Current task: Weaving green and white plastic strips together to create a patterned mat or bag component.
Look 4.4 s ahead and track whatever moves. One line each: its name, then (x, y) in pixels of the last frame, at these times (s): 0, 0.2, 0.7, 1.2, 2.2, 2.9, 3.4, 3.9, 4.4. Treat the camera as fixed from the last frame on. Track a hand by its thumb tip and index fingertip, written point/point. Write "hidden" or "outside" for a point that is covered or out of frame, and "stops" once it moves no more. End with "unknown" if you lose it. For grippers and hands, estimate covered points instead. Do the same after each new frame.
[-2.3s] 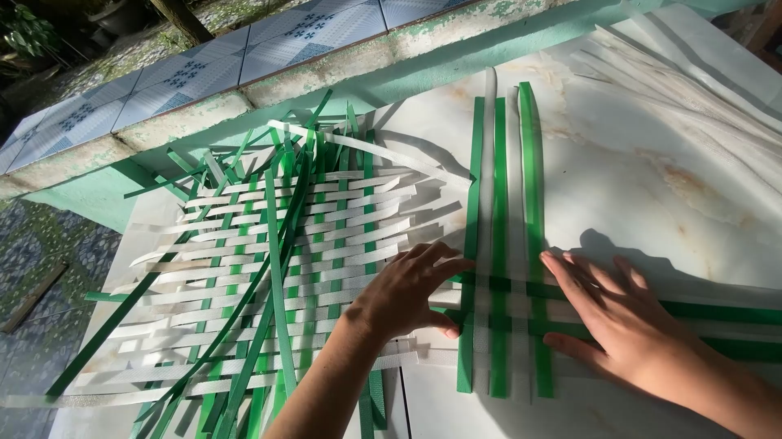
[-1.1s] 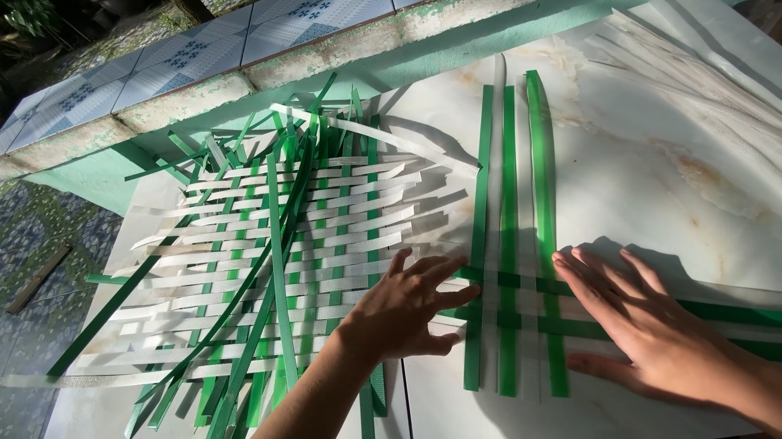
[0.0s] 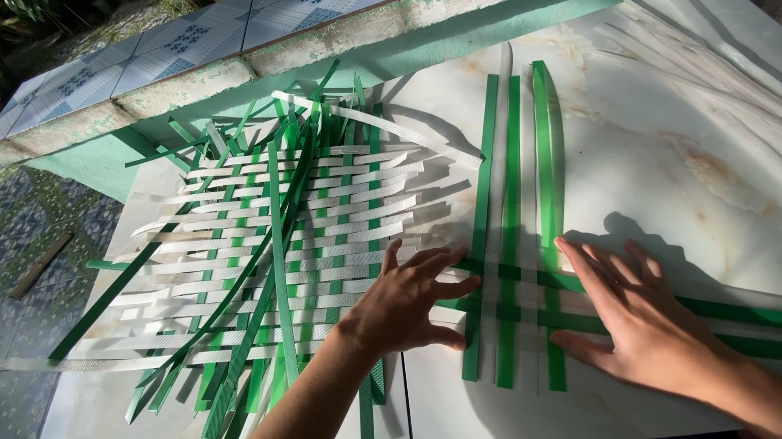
small green and white strip lattice: (523, 274) (523, 274) (524, 274) (527, 279) (535, 261) (537, 260) stops
left hand: (463, 347)/(481, 285) (462, 347)/(481, 284) (462, 347)/(480, 284) (463, 350)/(483, 287) (460, 316)/(495, 269) (441, 236)/(467, 185) (403, 301)/(421, 275) (431, 321)/(435, 284) (495, 337)/(452, 299)
right hand: (553, 339)/(560, 240) (550, 340)/(558, 236) (543, 343)/(553, 238) (547, 348)/(551, 242) (567, 336)/(575, 246) (562, 340)/(576, 245) (567, 344)/(579, 247) (570, 339)/(577, 245) (572, 338)/(574, 246)

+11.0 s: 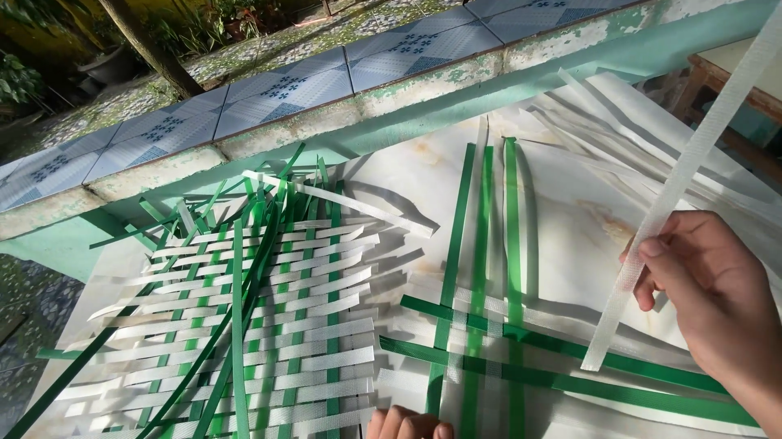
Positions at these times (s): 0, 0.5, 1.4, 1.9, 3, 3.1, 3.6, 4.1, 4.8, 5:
translucent white plastic strip: (687, 168) (620, 170) (554, 172) (555, 168) (554, 181) (527, 196) (569, 185) (571, 184) (547, 189) (555, 186)
left hand: (437, 418)/(434, 434) (524, 355)/(490, 296) (527, 368)/(489, 300) (527, 367)/(490, 299) (537, 392)/(483, 300) (537, 394)/(484, 301) (516, 351)/(490, 302) (521, 356)/(490, 304) stops
right hand: (647, 247)/(647, 240) (581, 247)/(594, 228) (554, 273)/(562, 261) (560, 266)/(565, 257) (549, 311)/(547, 304) (556, 315)/(564, 310) (562, 310)/(575, 316) (558, 309)/(564, 310) (558, 315)/(569, 319) (558, 313)/(570, 319)

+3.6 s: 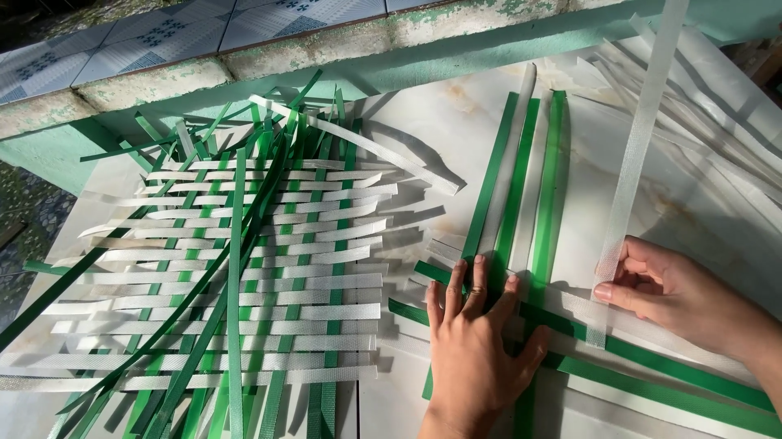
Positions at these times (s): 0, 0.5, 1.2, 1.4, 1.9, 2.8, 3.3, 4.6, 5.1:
translucent white plastic strip: (635, 152) (639, 151) (609, 153) (619, 152) (676, 165) (616, 155) (646, 164) (623, 184) (615, 170)
left hand: (543, 333)/(520, 275) (547, 338)/(518, 277) (550, 345)/(519, 277) (549, 344)/(519, 276) (545, 341)/(518, 277) (548, 340)/(519, 279) (549, 338)/(518, 277) (564, 339)/(533, 275) (573, 338)/(520, 268)
right hand: (594, 293)/(607, 301) (591, 291)/(598, 293) (590, 298)/(603, 304) (591, 296)/(604, 304) (595, 299)/(595, 302) (596, 298)/(615, 299) (604, 299)/(621, 303) (598, 303)/(627, 312) (598, 297)/(623, 301)

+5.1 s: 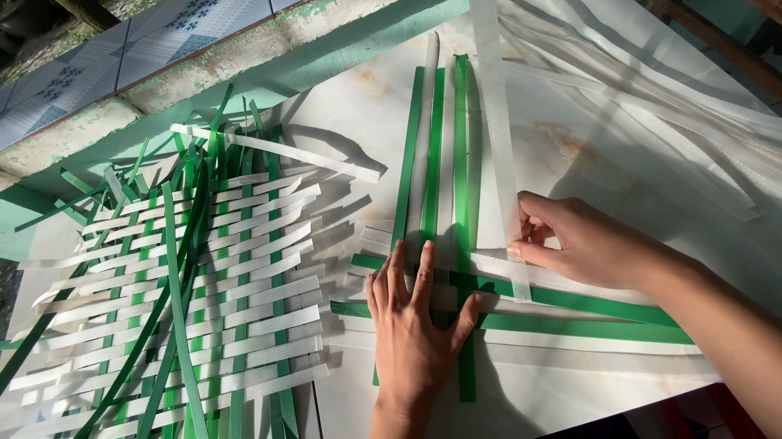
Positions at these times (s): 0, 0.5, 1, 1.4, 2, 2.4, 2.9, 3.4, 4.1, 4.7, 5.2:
translucent white plastic strip: (499, 128) (495, 122) (534, 116) (576, 125) (578, 126) (557, 149) (578, 154) (585, 153) (583, 200) (538, 225) (482, 224)
left hand: (483, 298)/(429, 243) (469, 298)/(441, 244) (471, 295)/(441, 248) (488, 306)/(442, 247) (497, 310)/(444, 247) (515, 330)/(443, 244) (507, 322)/(439, 245) (507, 321)/(439, 245) (507, 322)/(439, 246) (509, 319)/(441, 242) (472, 295)/(443, 251)
right hand: (510, 252)/(531, 250) (508, 246)/(531, 241) (527, 246)/(550, 248) (573, 254)/(586, 256) (588, 241)/(614, 271) (580, 237)/(580, 224) (596, 248)/(591, 257) (611, 252)/(607, 260) (578, 239)/(589, 243) (602, 381)/(554, 224) (488, 382)/(475, 240)

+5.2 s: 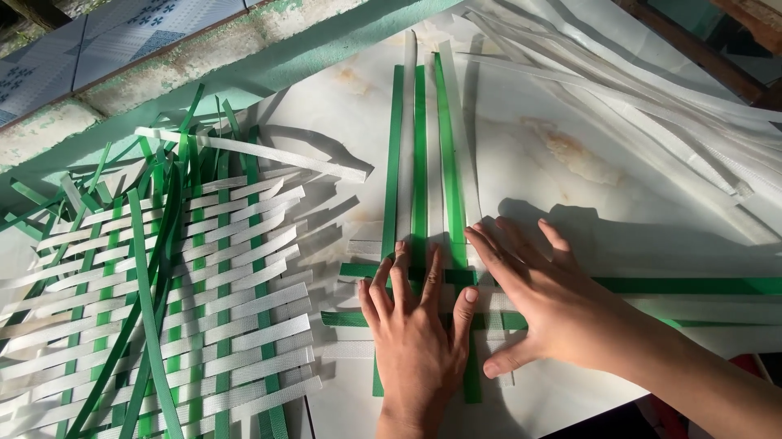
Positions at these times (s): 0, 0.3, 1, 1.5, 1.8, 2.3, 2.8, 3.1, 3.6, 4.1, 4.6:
small green and white strip lattice: (445, 271) (445, 271) (445, 271) (449, 283) (441, 295) (436, 293) stops
translucent white plastic strip: (474, 219) (477, 226) (483, 217) (484, 230) (474, 239) (463, 235) (456, 236) (455, 237) (461, 240) stops
left hand: (471, 292)/(437, 248) (460, 289)/(434, 245) (441, 292)/(421, 244) (430, 391)/(417, 255) (429, 410)/(415, 276) (442, 421)/(434, 285) (448, 417)/(436, 285) (441, 420)/(436, 287) (421, 408)/(415, 280) (411, 410)/(413, 276) (401, 400)/(397, 273)
right hand: (487, 381)/(469, 236) (484, 396)/(475, 244) (491, 378)/(488, 235) (487, 396)/(492, 248) (477, 415)/(481, 260) (470, 419)/(462, 255) (465, 417)/(451, 259) (465, 415)/(450, 260) (469, 414)/(455, 254) (472, 411)/(452, 257) (472, 412)/(459, 255)

